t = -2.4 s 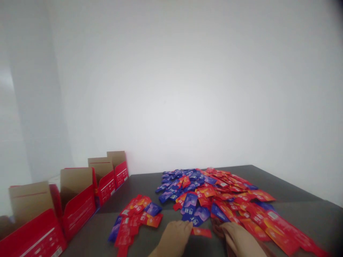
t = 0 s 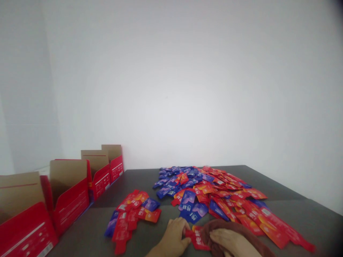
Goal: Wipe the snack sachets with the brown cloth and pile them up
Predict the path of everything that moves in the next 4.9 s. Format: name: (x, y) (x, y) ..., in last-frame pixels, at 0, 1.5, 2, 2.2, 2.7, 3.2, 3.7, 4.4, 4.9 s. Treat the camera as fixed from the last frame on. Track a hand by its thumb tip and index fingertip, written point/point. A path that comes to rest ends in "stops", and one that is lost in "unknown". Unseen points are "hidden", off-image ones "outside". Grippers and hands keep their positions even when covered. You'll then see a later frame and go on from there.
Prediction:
brown cloth: (229, 233) (220, 230) (220, 227) (219, 227) (216, 226) (214, 226) (224, 228) stops
red snack sachet: (202, 238) (192, 236) (192, 236) (190, 234) (187, 232) (192, 233) (197, 235) (198, 228) (201, 229)
left hand: (187, 244)/(189, 234) (187, 240)/(186, 234) (185, 239)/(186, 233) (185, 240)/(186, 233) (185, 238)/(185, 232) (181, 238)/(186, 227) (182, 240)/(186, 226) (180, 218)/(182, 219) (190, 241)/(189, 240)
right hand: (224, 251)/(208, 240) (205, 248)/(193, 236) (207, 242)/(195, 231) unknown

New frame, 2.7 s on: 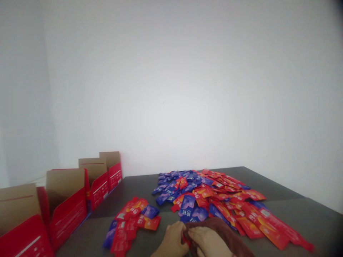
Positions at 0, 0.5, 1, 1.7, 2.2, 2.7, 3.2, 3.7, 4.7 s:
brown cloth: (217, 231) (215, 231) (225, 233) (227, 236) (226, 234) (217, 233) (218, 232) (220, 229) (217, 231)
red snack sachet: (188, 239) (193, 241) (198, 243) (199, 235) (202, 235) (190, 241) (191, 240) (195, 235) (189, 239)
left hand: (185, 246)/(185, 239) (182, 246)/(187, 234) (182, 249)/(186, 233) (180, 225)/(182, 226) (191, 249)/(190, 248) (188, 248)/(192, 230) (186, 246)/(190, 224) (188, 245)/(192, 228) (187, 245)/(191, 222)
right hand: (199, 250)/(188, 238) (195, 256)/(184, 252) (216, 250)/(205, 238) (221, 232)/(210, 222) (223, 227)/(213, 214) (197, 233)/(189, 230) (196, 233)/(189, 232) (207, 247)/(199, 229) (199, 247)/(188, 235)

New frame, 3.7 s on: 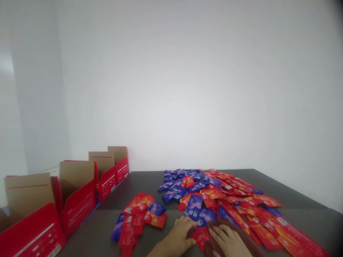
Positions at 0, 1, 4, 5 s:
brown cloth: (229, 232) (226, 235) hidden (226, 238)
red snack sachet: (202, 236) (196, 239) (210, 229) (206, 230)
left hand: (195, 246)/(200, 229) (194, 246)/(198, 223) (200, 247)/(204, 226) (200, 246)/(202, 220)
right hand: (215, 250)/(207, 231) (207, 249)/(195, 235) unknown

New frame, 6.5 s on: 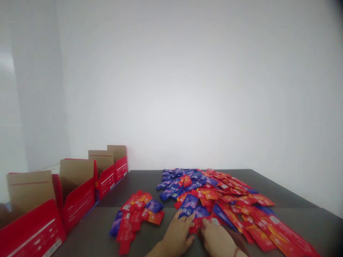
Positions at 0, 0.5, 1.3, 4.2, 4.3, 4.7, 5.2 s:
brown cloth: (230, 239) (222, 230) (218, 235) (226, 240) (225, 239) (221, 234) hidden
red snack sachet: (204, 224) (184, 225) (155, 225) (154, 223) stops
blue snack sachet: hidden hidden hidden (196, 238) (195, 237) (190, 234) hidden
right hand: (207, 240)/(203, 238) (223, 233)/(217, 226) (220, 237)/(211, 231) (225, 246)/(207, 230) unknown

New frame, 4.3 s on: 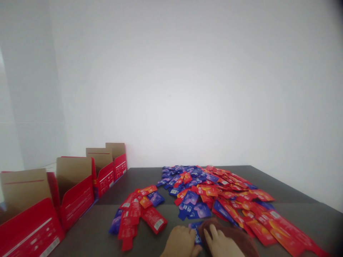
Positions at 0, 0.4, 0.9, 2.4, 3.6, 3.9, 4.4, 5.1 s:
brown cloth: (226, 234) (222, 229) hidden (223, 230) (221, 227) (213, 233) (219, 225) (218, 224)
blue snack sachet: (196, 232) (190, 229) hidden (192, 228) (192, 228) (196, 223) (201, 215) (188, 220)
left hand: (196, 249)/(193, 238) (185, 238)/(191, 212) (181, 232)/(188, 205) (181, 235)/(190, 210) (190, 233)/(196, 218) (199, 225)/(198, 208) (189, 220)/(194, 217) (183, 218)/(191, 220)

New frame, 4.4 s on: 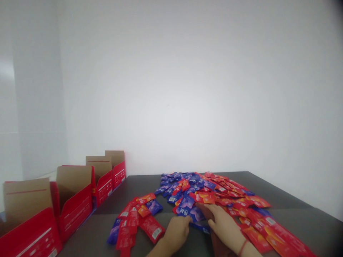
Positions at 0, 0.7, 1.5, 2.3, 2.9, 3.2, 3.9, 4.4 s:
blue snack sachet: (199, 224) (186, 230) (185, 233) (188, 237) (188, 236) (192, 234) (190, 235) (185, 233)
left hand: (187, 229)/(192, 226) (181, 227)/(189, 230) (179, 226)/(187, 216) (182, 238)/(191, 217) (184, 234)/(193, 221) (184, 238)/(194, 220) (184, 238)/(194, 215) (180, 228)/(191, 225)
right hand: (215, 222)/(204, 206) (194, 236)/(188, 235) (192, 236)/(187, 236) (196, 240)/(190, 236) (197, 243)/(192, 240) (203, 228)/(199, 228) (198, 233)/(192, 229) (198, 247)/(190, 241)

